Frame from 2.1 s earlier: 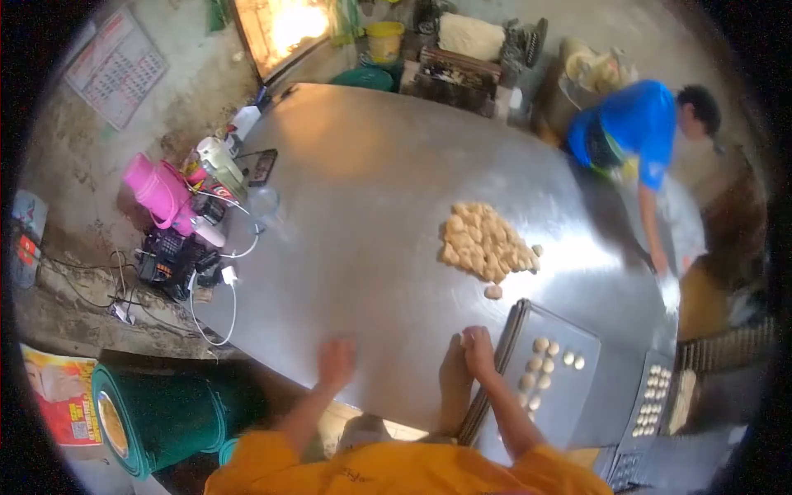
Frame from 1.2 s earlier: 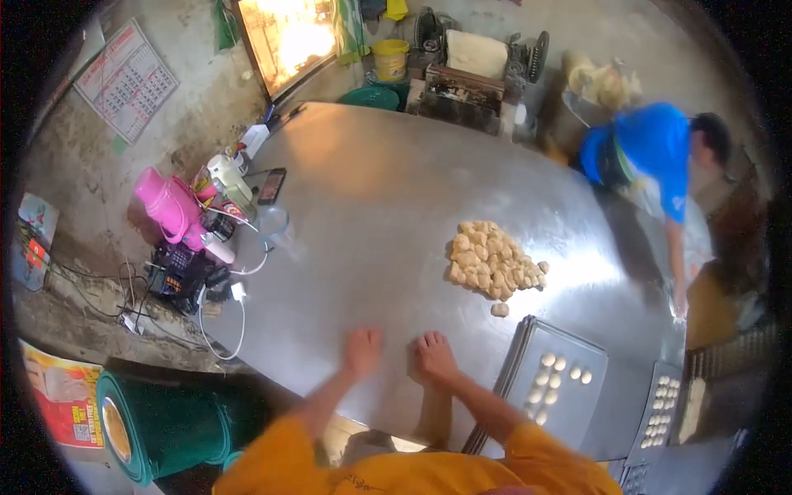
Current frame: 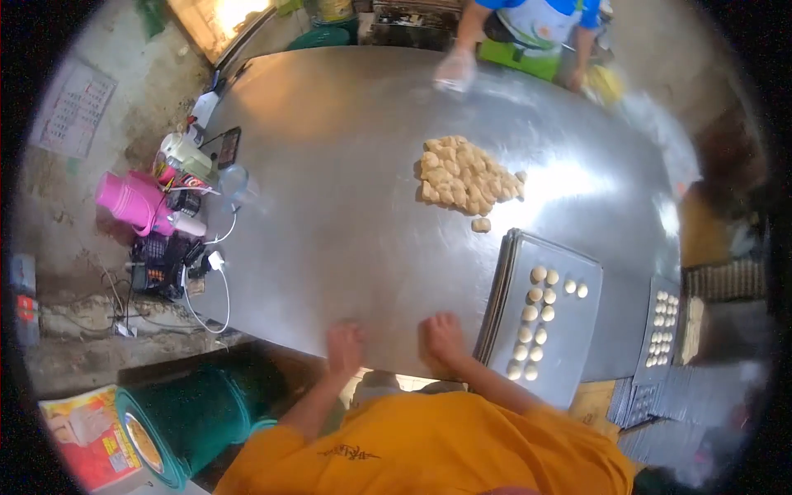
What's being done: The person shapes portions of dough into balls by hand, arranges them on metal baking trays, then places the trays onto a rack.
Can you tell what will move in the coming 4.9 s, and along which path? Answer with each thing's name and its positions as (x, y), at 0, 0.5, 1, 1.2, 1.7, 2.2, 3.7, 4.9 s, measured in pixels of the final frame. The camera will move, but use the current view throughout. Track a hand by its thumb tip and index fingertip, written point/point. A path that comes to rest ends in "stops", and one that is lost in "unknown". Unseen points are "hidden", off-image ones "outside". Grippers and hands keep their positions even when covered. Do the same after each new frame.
dough ball: hidden (376, 282) (519, 291) (567, 292) stops
dough ball: hidden (459, 297) (580, 283) (583, 292) (580, 298) stops
dough ball: hidden hidden hidden hidden (448, 277) hidden (425, 263) hidden
left hand: (360, 322)/(357, 323) (394, 291)/(388, 278) (582, 289)/(584, 282) (574, 280)/(574, 272) (453, 278)/(448, 275) (309, 324)/(304, 321) (432, 261)/(426, 254) (353, 278)/(351, 276)
right hand: (432, 329)/(431, 321) (468, 309)/(470, 309) (591, 289)/(594, 281) (594, 297)/(600, 289) (521, 236)/(523, 227) (489, 232)/(489, 230) (430, 258)/(414, 258) (433, 273)/(434, 265)

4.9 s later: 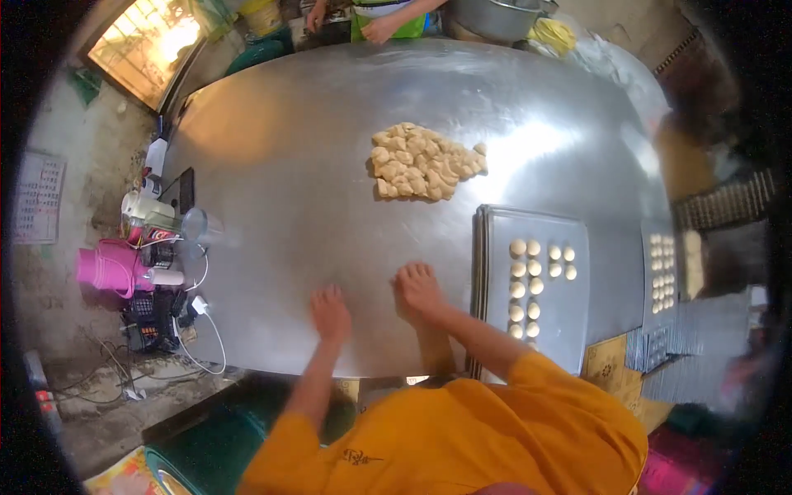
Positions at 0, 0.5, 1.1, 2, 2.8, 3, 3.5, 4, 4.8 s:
left hand: (329, 292)/(327, 289) (332, 299)/(327, 294) (337, 313)/(315, 299) (574, 287)/(572, 279) (568, 273)/(564, 265) (572, 285)/(569, 277) (527, 255)/(522, 250) (341, 238)/(340, 246) (311, 309)/(301, 299)
right hand: (408, 276)/(409, 267) (383, 300)/(384, 295) (392, 313)/(394, 309) (581, 289)/(583, 282) (576, 277)/(579, 268) (578, 282)/(580, 273) (584, 310)/(589, 300) (504, 297)/(504, 289) (423, 282)/(430, 279)

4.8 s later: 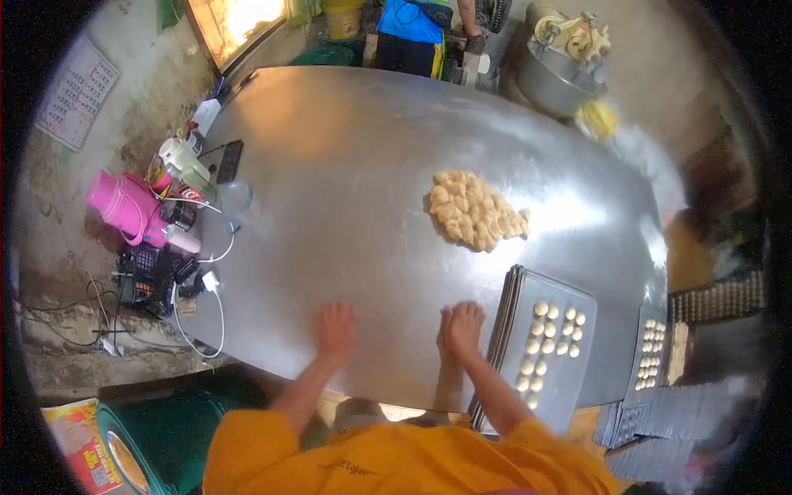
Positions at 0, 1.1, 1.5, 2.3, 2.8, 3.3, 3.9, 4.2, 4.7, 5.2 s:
dough ball: hidden hidden hidden (465, 311) (557, 350) stops
dough ball: hidden hidden hidden hidden hidden (473, 208) (346, 294) hidden hidden hidden
left hand: (345, 310)/(337, 299) (340, 306)/(337, 301) (361, 305)/(360, 302) (487, 330)/(489, 317) (574, 345)/(575, 338) (488, 212)/(479, 210) (353, 301)/(345, 290) (353, 280)/(349, 274) (360, 274)/(355, 269) (352, 281)/(350, 279)
right hand: (458, 307)/(464, 306) (449, 317)/(448, 309) (435, 325)/(433, 315) (517, 346)/(522, 339) (577, 355)/(582, 347) (578, 369)/(580, 366) (483, 240)/(486, 244) (451, 293)/(457, 293) (419, 301)/(419, 292) (422, 310)/(422, 302)

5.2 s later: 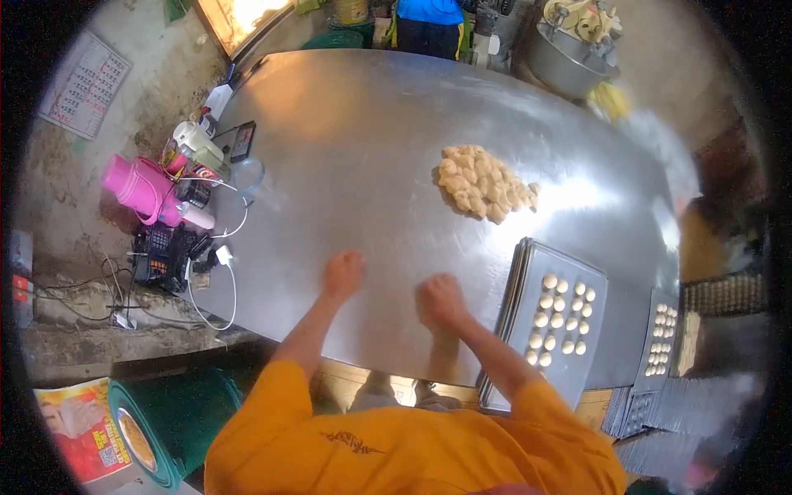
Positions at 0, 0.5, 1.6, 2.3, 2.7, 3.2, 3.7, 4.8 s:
dough ball: hidden hidden (542, 341) (563, 368) stops
dough ball: hidden hidden hidden hidden (514, 271) (396, 313) hidden hidden
left hand: (363, 272)/(360, 269) (349, 297)/(348, 300) (548, 348)/(550, 342) (508, 263)/(502, 262) (446, 247)/(449, 250) (375, 291)/(373, 291) (337, 272)/(336, 268) (377, 327)/(373, 324)
right hand: (432, 301)/(432, 294) (442, 332)/(441, 325) (580, 370)/(587, 363) (587, 374)/(592, 368) (579, 365)/(581, 362) (475, 224)/(482, 229) (462, 281)/(467, 281) (417, 347)/(417, 337)

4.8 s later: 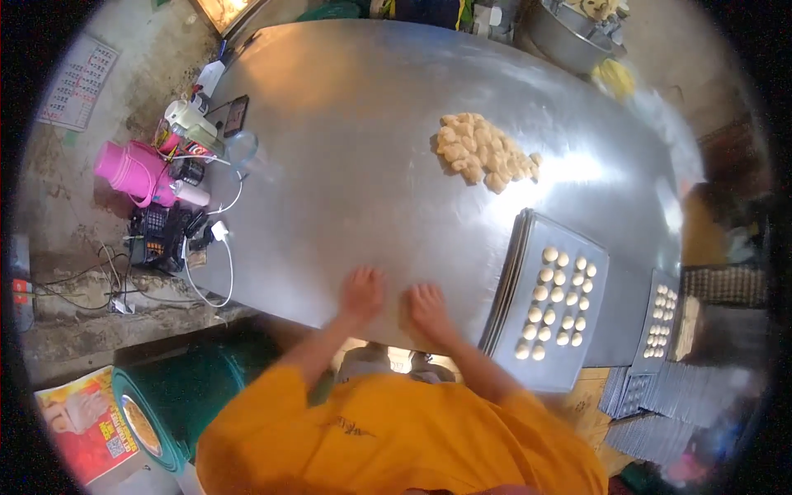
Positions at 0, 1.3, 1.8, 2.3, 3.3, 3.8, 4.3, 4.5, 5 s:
metal baking tray: (552, 304) (570, 291) (607, 297) (631, 307) stops
dough ball: hidden hidden hidden hidden (435, 244) (445, 259) (476, 221) (477, 227) (480, 243)
dough ball: hidden hidden hidden hidden hidden (449, 268) (487, 233) (489, 245) hidden
curled dough piece: hidden hidden hidden hidden (417, 245) (409, 237) (401, 228) stops
left hand: (379, 273)/(375, 271) (532, 308)/(526, 301) (590, 302)/(584, 298) (599, 311)/(598, 308) (415, 230)/(416, 231) (429, 245)/(430, 235) (445, 220)/(441, 205) (478, 221)/(479, 210) (492, 248)/(479, 225)
right hand: (421, 294)/(421, 284) (599, 351)/(598, 351) (637, 350)/(634, 348) (610, 371)/(606, 374) (538, 329)/(539, 324) (463, 245)/(459, 243) (503, 234)/(503, 230) (497, 241)/(494, 239) (504, 226)/(490, 235)

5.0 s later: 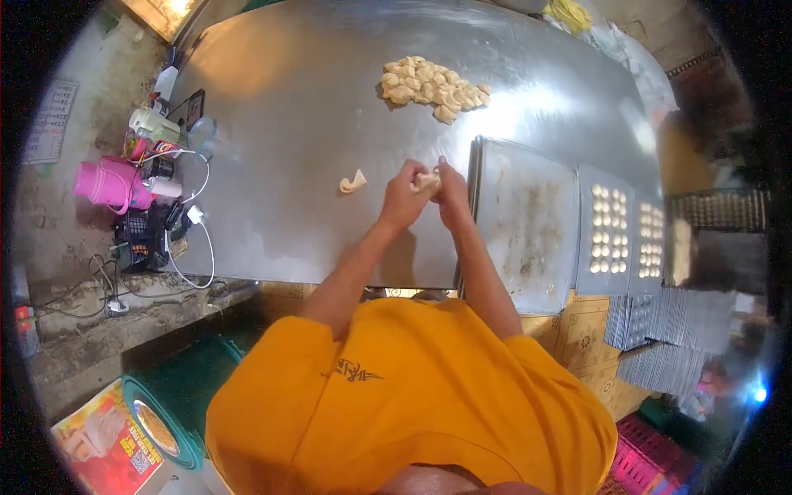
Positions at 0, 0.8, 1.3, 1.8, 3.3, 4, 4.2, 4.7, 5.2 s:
dough ball: (426, 181) hidden hidden hidden (511, 180) stops
left hand: (434, 179)/(419, 161) (302, 225)/(295, 215) (313, 234)/(311, 228) (320, 230)/(317, 226) (430, 156)/(419, 146) (303, 227)/(298, 222) (286, 181)/(284, 178) (359, 185)/(359, 184) (313, 200)/(309, 196)
right hand: (449, 162)/(437, 173) (419, 214)/(420, 209) (397, 224)/(398, 220) (388, 235)/(384, 229) (530, 174)/(534, 166) (402, 187)/(407, 184) (388, 159)/(395, 155) (368, 183)/(357, 199) (413, 167)/(416, 165)

